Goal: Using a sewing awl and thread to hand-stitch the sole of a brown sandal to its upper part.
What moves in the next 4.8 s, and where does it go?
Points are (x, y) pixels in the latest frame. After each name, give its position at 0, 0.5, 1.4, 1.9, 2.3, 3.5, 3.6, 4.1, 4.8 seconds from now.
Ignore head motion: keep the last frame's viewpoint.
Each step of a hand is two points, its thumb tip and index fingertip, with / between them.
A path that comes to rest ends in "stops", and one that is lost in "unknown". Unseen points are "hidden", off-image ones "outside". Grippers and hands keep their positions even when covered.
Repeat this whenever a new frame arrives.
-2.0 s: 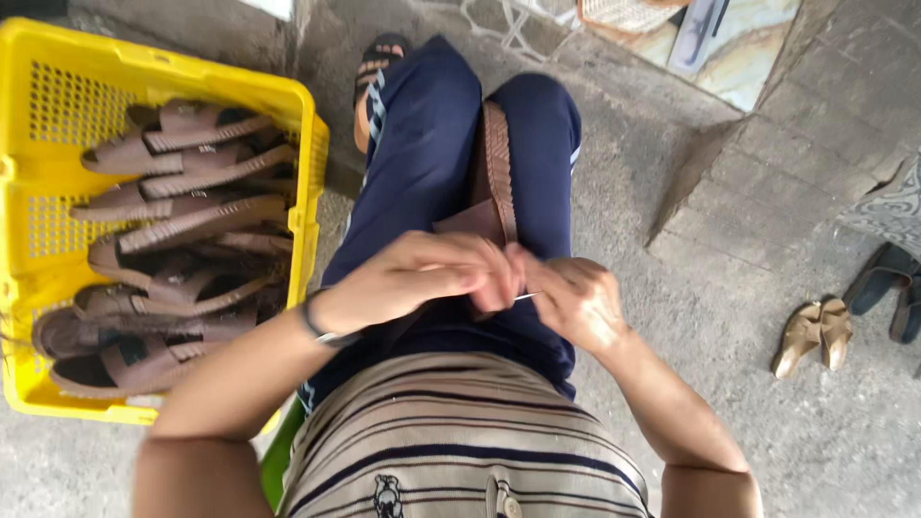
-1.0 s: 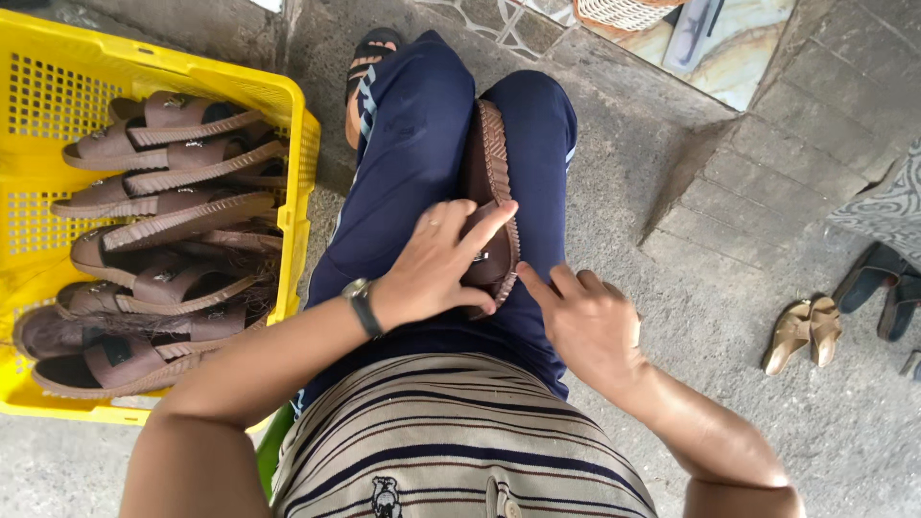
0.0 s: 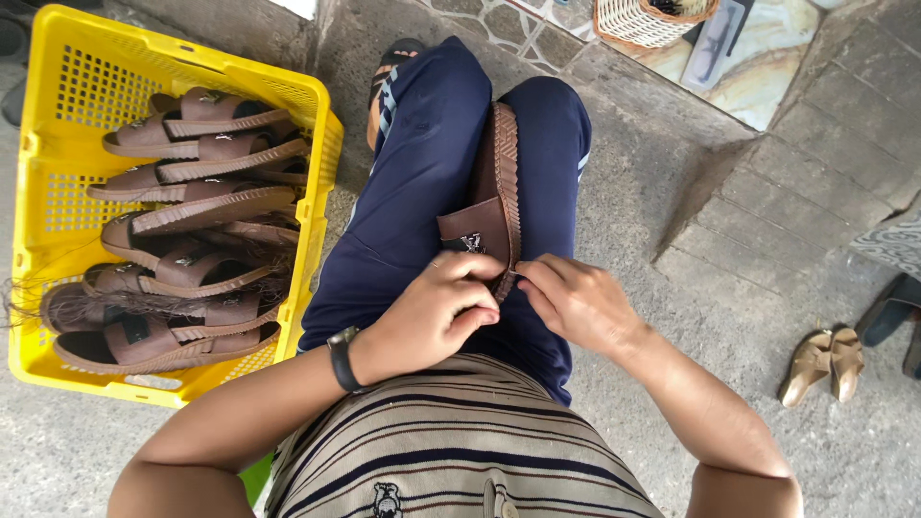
sewing awl: (524, 276) (521, 270) (555, 293) hidden hidden (637, 257) (668, 250) (538, 269) (522, 281)
left hand: (499, 321)/(491, 320) (480, 293)/(458, 282) (497, 309)/(499, 262) (467, 282)/(449, 272) (261, 213)/(273, 173) (263, 229)/(253, 244) (231, 230)/(231, 214) (492, 313)/(514, 202) (458, 325)/(471, 325)
right hand: (527, 288)/(523, 284) (526, 275)/(534, 281) (525, 305)/(525, 297) (589, 262)/(592, 261) (807, 259)/(778, 255) (615, 279)/(619, 268) (647, 275)/(659, 257) (556, 286)/(521, 273) (521, 292)/(520, 281)

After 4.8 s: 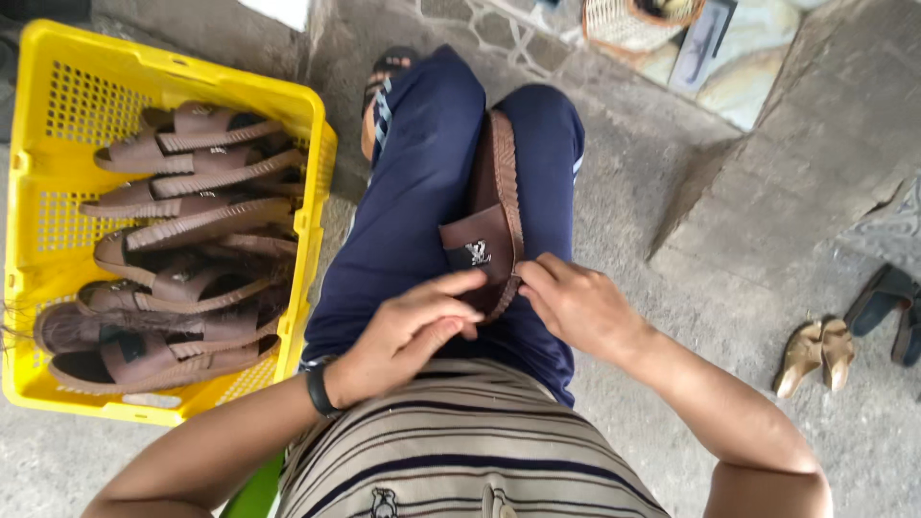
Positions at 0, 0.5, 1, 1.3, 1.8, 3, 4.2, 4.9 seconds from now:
sewing awl: (525, 281) (519, 272) (523, 269) (552, 268) (548, 278) hidden (536, 313) (539, 301)
left hand: (465, 327)/(479, 326) (493, 295)/(469, 284) (491, 299)/(474, 288) (492, 302)/(468, 282) (478, 299)/(458, 287) (487, 310)/(464, 285) (471, 313)/(494, 278) (432, 294)/(415, 257)
right hand: (525, 291)/(524, 281) (526, 280)/(525, 276) (528, 271)/(534, 274) (531, 278)/(520, 276) (569, 299)/(537, 279) (531, 280)/(532, 285) (524, 326)/(518, 329) (589, 292)/(592, 274)

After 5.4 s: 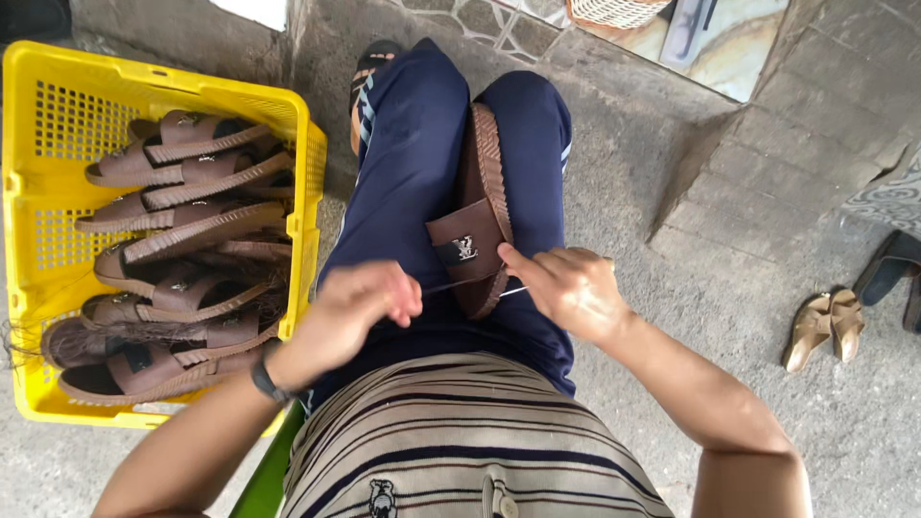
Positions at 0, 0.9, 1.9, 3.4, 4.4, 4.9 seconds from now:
sewing awl: (527, 288) (521, 275) (512, 266) hidden (530, 267) (514, 266)
left hand: (402, 298)/(403, 326) (498, 310)/(522, 199) (480, 289)/(454, 285) (426, 295)/(411, 267) (493, 301)/(512, 205) (456, 340)/(476, 338)
right hand: (517, 278)/(505, 262) (529, 280)/(518, 275) (521, 274)/(516, 267) (565, 282)/(566, 243) (540, 277)/(518, 269) (515, 284)/(512, 271)

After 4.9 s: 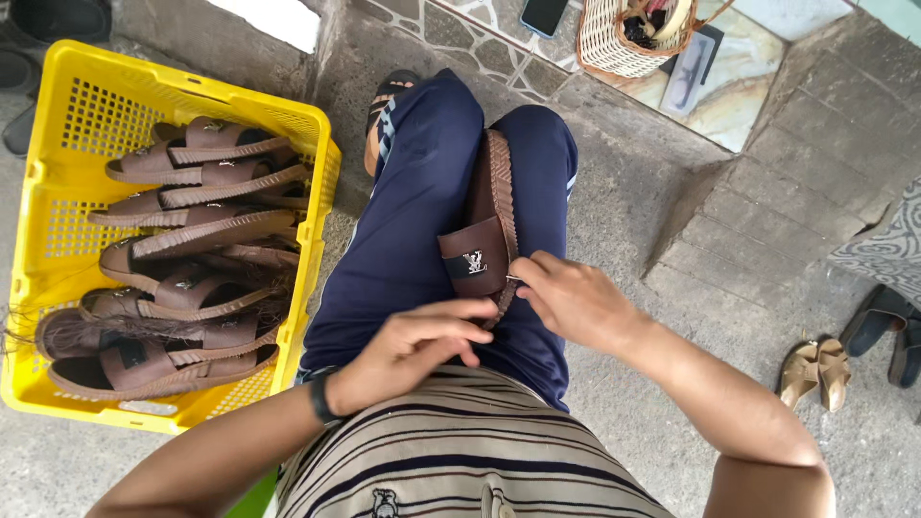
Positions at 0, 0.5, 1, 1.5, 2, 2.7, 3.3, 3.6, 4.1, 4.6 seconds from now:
thin brown thread: hidden hidden (534, 286) (543, 295) (463, 307) hidden hidden hidden hidden hidden
left hand: (464, 344)/(483, 343) (490, 305)/(467, 292) (472, 332)/(461, 304) (348, 294)/(355, 281) (457, 331)/(450, 341) (473, 330)/(469, 220) (502, 323)/(536, 216) (458, 309)/(462, 286) (481, 324)/(466, 312) (490, 302)/(463, 290)
right hand: (521, 297)/(519, 285) (526, 287)/(510, 279) (599, 329)/(546, 318) (653, 299)/(649, 286) (526, 286)/(512, 269) (543, 295)/(520, 283) (539, 293)/(522, 284) (528, 297)/(526, 283) (526, 286)/(525, 281) (530, 287)/(521, 279)

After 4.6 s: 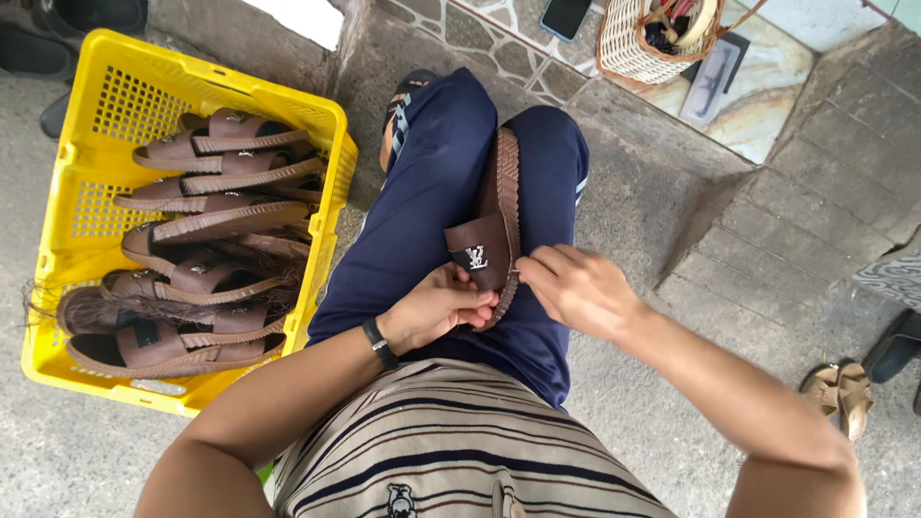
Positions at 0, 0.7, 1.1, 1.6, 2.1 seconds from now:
sewing awl: (527, 273) (532, 330) (562, 331) (567, 345) (564, 340)
left hand: (492, 298)/(467, 285) (451, 306)/(465, 263) (501, 313)/(503, 313) (498, 245)/(500, 242) (480, 268)/(459, 260)
right hand: (532, 284)/(524, 276) (522, 354)/(510, 344) (560, 353)/(562, 346) (571, 373)/(568, 359) (560, 373)/(556, 335)

